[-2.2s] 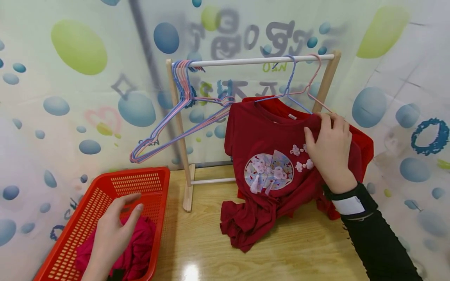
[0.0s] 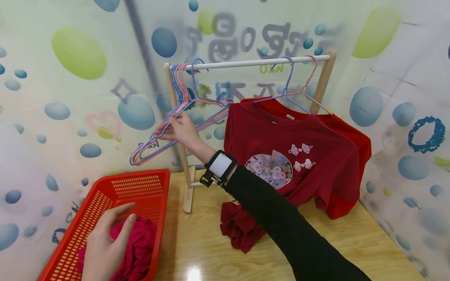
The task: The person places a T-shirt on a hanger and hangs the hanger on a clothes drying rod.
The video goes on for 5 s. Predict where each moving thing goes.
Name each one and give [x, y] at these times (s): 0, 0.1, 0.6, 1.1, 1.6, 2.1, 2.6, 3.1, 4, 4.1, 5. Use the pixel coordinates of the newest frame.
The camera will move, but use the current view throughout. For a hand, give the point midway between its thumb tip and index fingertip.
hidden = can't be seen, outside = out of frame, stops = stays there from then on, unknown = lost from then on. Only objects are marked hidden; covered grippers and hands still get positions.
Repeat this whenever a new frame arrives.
blue clothes hanger: [191, 104] [192, 102] [193, 97] [189, 101] [184, 107] [180, 108] [191, 133] [209, 150] [245, 166] [247, 167] [266, 175]
left hand: [140, 208] [140, 208] [140, 208] [140, 207] [141, 208] [140, 209] [140, 210] [136, 211] [132, 214] [132, 214] [119, 216]
right hand: [175, 117] [174, 115] [174, 110] [172, 119] [171, 123] [167, 127] [183, 155] [204, 175] [251, 184] [255, 186] [285, 186]

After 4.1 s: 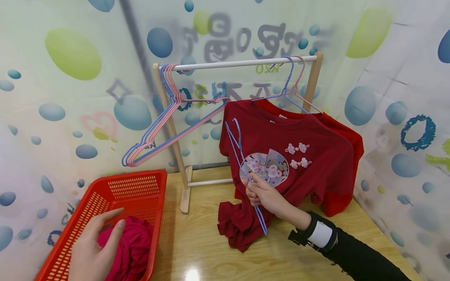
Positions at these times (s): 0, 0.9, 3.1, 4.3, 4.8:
blue clothes hanger: [244, 165] [263, 174] [267, 183] [269, 179] [274, 177]
magenta T-shirt: [135, 247] [135, 247] hidden [133, 178] [187, 193]
left hand: [128, 214] [116, 216] unknown
right hand: [252, 185] [282, 185] [296, 197] [297, 195] [300, 193]

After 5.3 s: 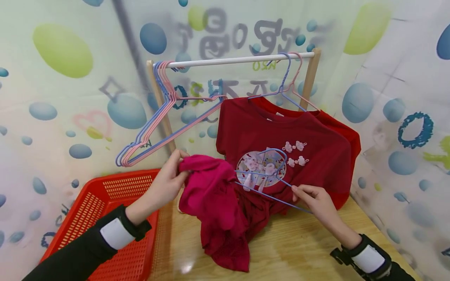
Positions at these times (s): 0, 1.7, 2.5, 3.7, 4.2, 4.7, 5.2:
blue clothes hanger: [271, 176] [270, 178] [277, 176] [282, 178] [278, 184] [274, 187] [269, 187]
magenta T-shirt: [217, 205] hidden [209, 218] [204, 217] [203, 221] stops
right hand: [299, 193] [295, 195] [301, 192] [309, 196] [307, 200] [303, 201] [297, 201]

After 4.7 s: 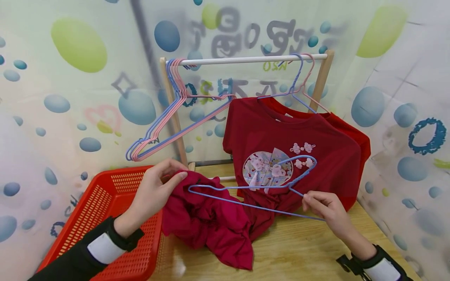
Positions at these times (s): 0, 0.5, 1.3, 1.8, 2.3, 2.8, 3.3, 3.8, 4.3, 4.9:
blue clothes hanger: [281, 187] [277, 187] [265, 187] [268, 182] [271, 183] [271, 178] [278, 175] [276, 179] [267, 184] [265, 183]
left hand: [193, 173] [203, 177] [216, 187] [205, 192] [195, 186] [178, 176] [179, 161] [193, 175] [202, 186] [203, 194]
right hand: [311, 203] [305, 203] [296, 201] [297, 198] [298, 199] [299, 196] [304, 193] [303, 196] [296, 199] [293, 199]

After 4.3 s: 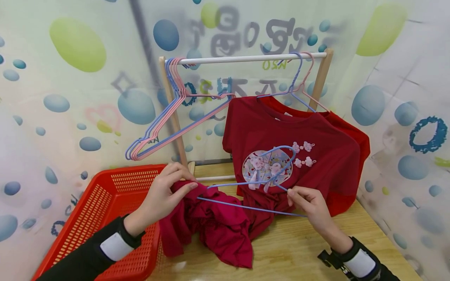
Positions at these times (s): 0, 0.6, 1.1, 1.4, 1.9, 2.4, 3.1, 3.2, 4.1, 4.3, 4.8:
blue clothes hanger: [266, 183] [265, 182] [264, 184] [262, 185] [258, 186] [253, 188] [243, 185] [243, 185] [236, 186] [235, 188] [231, 189]
left hand: [202, 185] [203, 193] [204, 195] [207, 193] [206, 193] [207, 194] [209, 191] [210, 190] [218, 191] stops
right hand: [295, 198] [292, 198] [289, 199] [287, 200] [284, 201] [280, 200] [271, 199] [271, 199] [263, 201] [262, 203] [257, 201]

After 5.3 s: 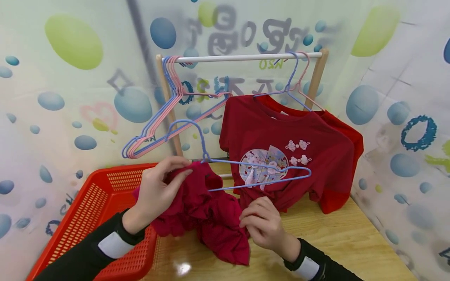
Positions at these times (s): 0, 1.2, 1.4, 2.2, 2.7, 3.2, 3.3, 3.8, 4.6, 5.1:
blue clothes hanger: [207, 161] [175, 140] [173, 139] [192, 157] [194, 164] [195, 169] [196, 170] [205, 173] [209, 176] [209, 176]
magenta T-shirt: [203, 209] [211, 198] [216, 195] [228, 203] [231, 206] [235, 208] [236, 208] [235, 211] [231, 216] [229, 215]
left hand: [197, 169] [168, 155] [167, 153] [186, 168] [190, 175] [192, 178] [193, 179] [200, 181] stops
right hand: [248, 213] [266, 156] [280, 154] [296, 166] [303, 170] [313, 171] [314, 171] [310, 178] [294, 183] [285, 184]

